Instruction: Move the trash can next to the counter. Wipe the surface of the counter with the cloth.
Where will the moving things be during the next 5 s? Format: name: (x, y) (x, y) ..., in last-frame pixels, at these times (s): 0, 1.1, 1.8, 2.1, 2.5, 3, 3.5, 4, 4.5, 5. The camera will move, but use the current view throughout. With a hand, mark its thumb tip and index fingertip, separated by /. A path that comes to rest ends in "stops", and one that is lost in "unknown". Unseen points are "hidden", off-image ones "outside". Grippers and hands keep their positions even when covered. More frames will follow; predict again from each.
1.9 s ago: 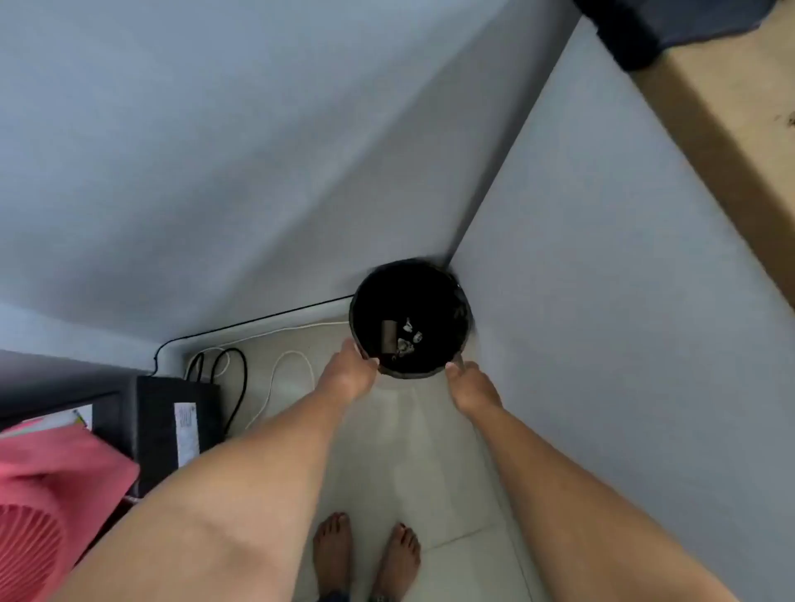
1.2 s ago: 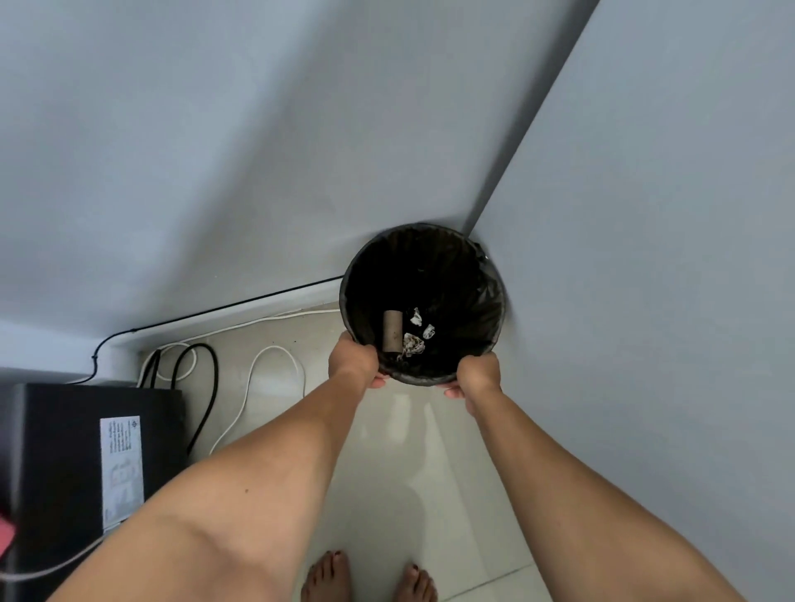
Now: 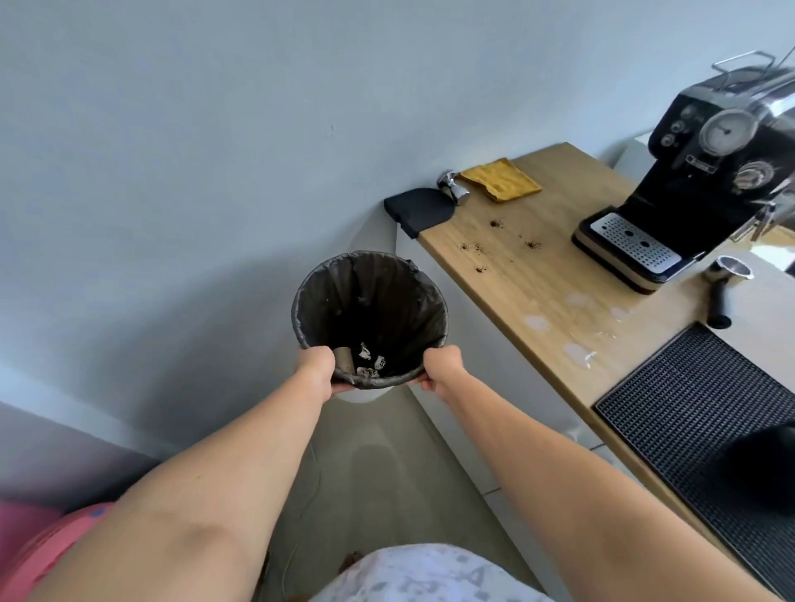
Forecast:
black lined trash can: (369, 320) (364, 281) (359, 290) (360, 288) (364, 292) (377, 306) (381, 309) (377, 302) (367, 298) (370, 295)
yellow cloth: (501, 179) (501, 179) (499, 174) (524, 173) (573, 188) (540, 232) (445, 256) (519, 195) (514, 206) (407, 254)
left hand: (320, 363)/(327, 351) (358, 333)/(344, 324) (364, 340)/(349, 338) (365, 339)/(350, 337) (357, 346)/(340, 339) (359, 355)/(342, 345) (366, 360)/(351, 344) (357, 353)/(340, 337) (354, 347)/(337, 335) (359, 342)/(339, 327)
right hand: (436, 366)/(425, 361) (493, 200)/(499, 182) (500, 182)/(504, 177) (531, 171)/(534, 173) (582, 178)/(575, 179) (534, 235)/(535, 224) (442, 260)/(445, 244) (526, 190)/(520, 188) (516, 210)/(515, 209) (415, 258)/(410, 249)

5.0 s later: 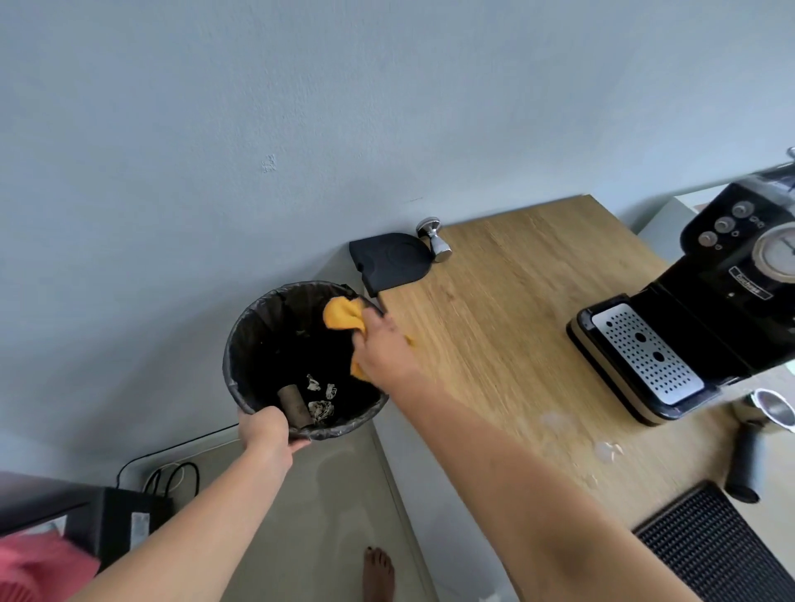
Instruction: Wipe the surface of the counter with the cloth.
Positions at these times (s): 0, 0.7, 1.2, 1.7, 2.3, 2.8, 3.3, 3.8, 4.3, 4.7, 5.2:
black lined trash can: (306, 360) (310, 358) (310, 357) (302, 356) (313, 366) (315, 376) (311, 365) (308, 361) (307, 356) (314, 364) (309, 374)
yellow cloth: (350, 324) (508, 256) (454, 284) (324, 349) (529, 326) (345, 348) (536, 307) (517, 278) (474, 248) (445, 294) (337, 352)
left hand: (274, 424)/(259, 396) (274, 426)/(257, 392) (276, 423)/(261, 397) (272, 418)/(256, 396) (273, 434)/(260, 413) (277, 440)/(265, 414) (275, 428)/(259, 399) (273, 419)/(260, 395) (274, 415)/(262, 392) (282, 423)/(268, 402) (276, 438)/(262, 408)
right hand: (357, 332)/(358, 316) (518, 262)/(516, 253) (450, 293)/(460, 273) (338, 356)/(335, 342) (530, 341)/(535, 330) (354, 367)/(358, 344) (533, 323)/(541, 317) (519, 290)/(535, 274) (479, 260)/(486, 240) (451, 310)/(456, 282) (348, 365)/(347, 336)

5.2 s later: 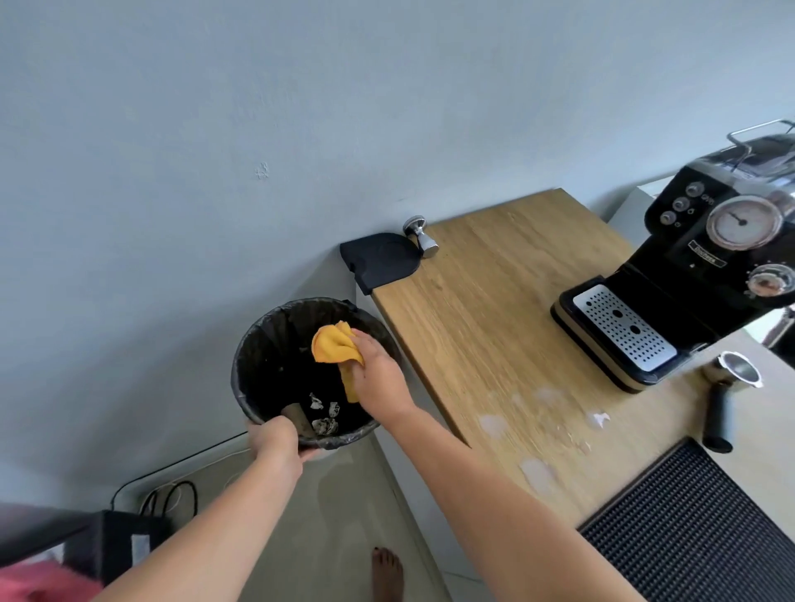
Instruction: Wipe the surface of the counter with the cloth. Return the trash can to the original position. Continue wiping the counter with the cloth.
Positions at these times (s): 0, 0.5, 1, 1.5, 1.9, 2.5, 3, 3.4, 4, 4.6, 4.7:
black lined trash can: (311, 372) (318, 373) (319, 371) (301, 392) (309, 428) (323, 432) (330, 424) stops
yellow cloth: (337, 349) (473, 296) (485, 324) (485, 324) (485, 324) (485, 324) (485, 324) (485, 324) (485, 324) (474, 305) (474, 306)
left hand: (284, 435)/(267, 409) (275, 438)/(263, 402) (274, 437)/(260, 402) (261, 453)/(253, 427) (279, 475)/(273, 458) (299, 470)/(292, 455) (296, 452)/(276, 453) (286, 422)/(294, 416) (360, 320)/(377, 318) (420, 279)/(438, 282) (430, 280)/(447, 284)
right hand: (350, 358)/(346, 331) (475, 312)/(483, 291) (414, 312)/(426, 290) (361, 393)/(386, 370) (367, 435)/(365, 427) (366, 439)/(366, 430) (358, 428)/(376, 419) (353, 412)/(352, 404) (437, 341)/(434, 329) (468, 321)/(485, 315) (474, 319)/(484, 316)

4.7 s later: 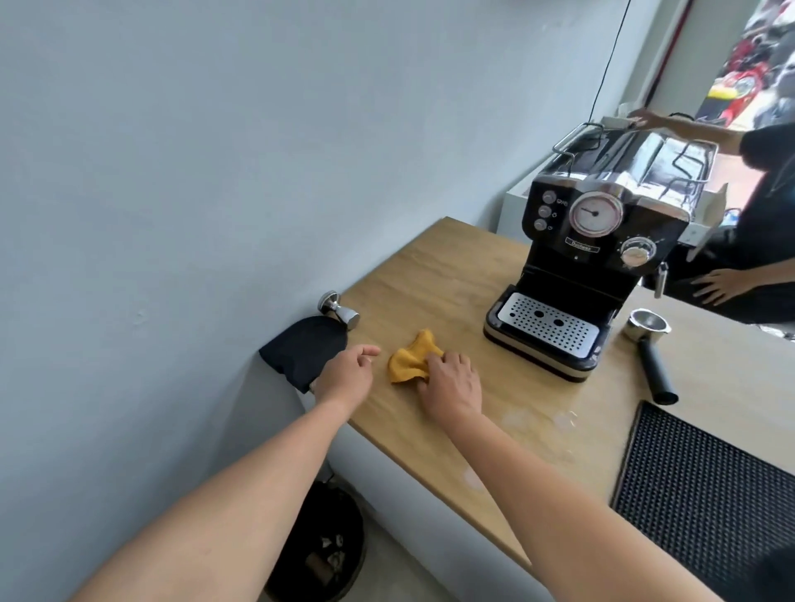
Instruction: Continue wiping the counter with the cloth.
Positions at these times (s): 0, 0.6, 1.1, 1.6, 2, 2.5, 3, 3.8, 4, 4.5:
yellow cloth: (415, 357) (432, 362) (450, 410) (450, 384) (478, 416) (518, 447) (579, 411) (555, 438) (458, 389) (575, 491)
left hand: (362, 354)/(380, 350) (373, 334)/(392, 332) (387, 346)/(405, 346) (387, 344)/(404, 344) (395, 340)/(412, 341) (402, 344)/(414, 334) (393, 352)/(402, 334) (389, 350)/(402, 332) (391, 351)/(402, 332) (414, 360)/(420, 337)
right hand: (419, 374)/(428, 366) (440, 324)/(434, 343) (474, 386)/(480, 394) (412, 394)/(439, 385) (483, 399)/(489, 387) (474, 450)/(517, 426) (544, 407)/(582, 398) (519, 437)/(560, 425) (432, 397)/(459, 374) (545, 495)/(591, 487)

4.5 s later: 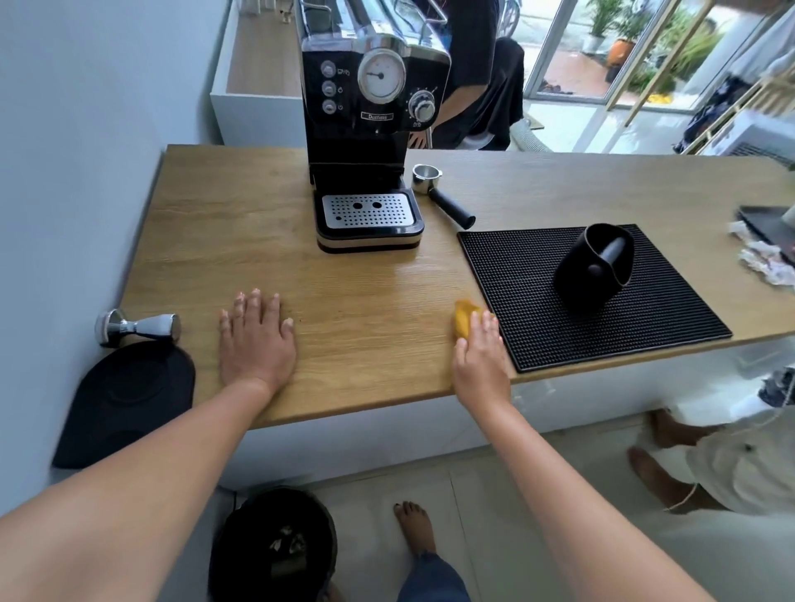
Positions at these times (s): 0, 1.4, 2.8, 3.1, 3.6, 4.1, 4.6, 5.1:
yellow cloth: (467, 319) (265, 287) (323, 290) (237, 329) (207, 242) (259, 192) (182, 245) (144, 197)
left hand: (287, 317)/(269, 293) (152, 383)/(119, 363) (154, 359)/(100, 352) (153, 357)/(101, 355) (155, 344)/(87, 345) (181, 320)/(120, 307) (180, 319)/(124, 303) (178, 308)/(120, 297)
right hand: (465, 334)/(482, 307) (270, 306)/(273, 273) (318, 309)/(327, 275) (256, 353)/(225, 325) (212, 267)/(196, 240) (273, 226)/(261, 187) (214, 265)/(180, 242) (167, 225)/(136, 197)

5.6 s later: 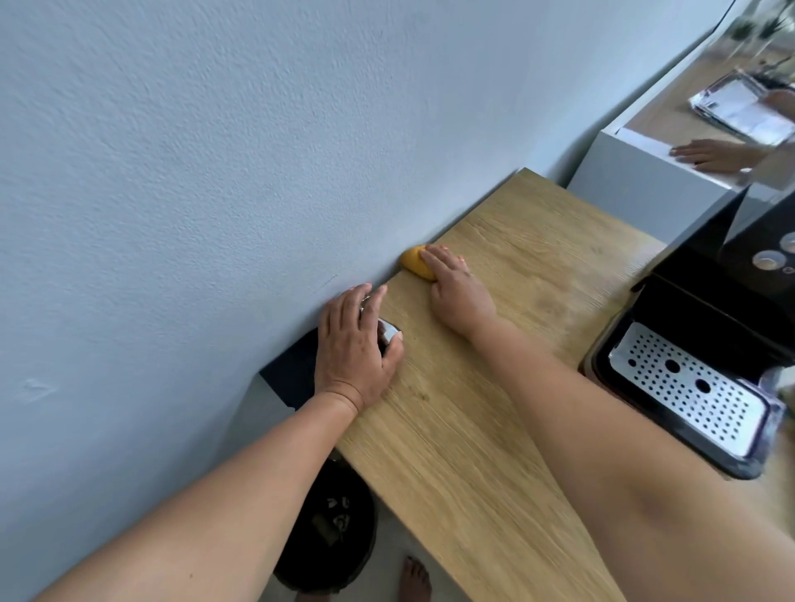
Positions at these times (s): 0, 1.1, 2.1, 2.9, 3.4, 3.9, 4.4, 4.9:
yellow cloth: (417, 261) (520, 282) (479, 328) (441, 232) (458, 328) (399, 385) (538, 504) (466, 458)
left hand: (394, 333)/(376, 289) (391, 329)/(375, 291) (396, 327)/(376, 293) (398, 328)/(381, 290) (398, 328)/(382, 289) (379, 339)/(375, 287) (355, 392)/(358, 354) (354, 384)/(362, 350)
right hand: (438, 283)/(425, 249) (513, 316)/(539, 278) (500, 354)/(494, 313) (453, 259)/(450, 219) (482, 355)/(459, 322) (416, 426)/(408, 372) (550, 560)/(556, 504) (461, 507)/(486, 452)

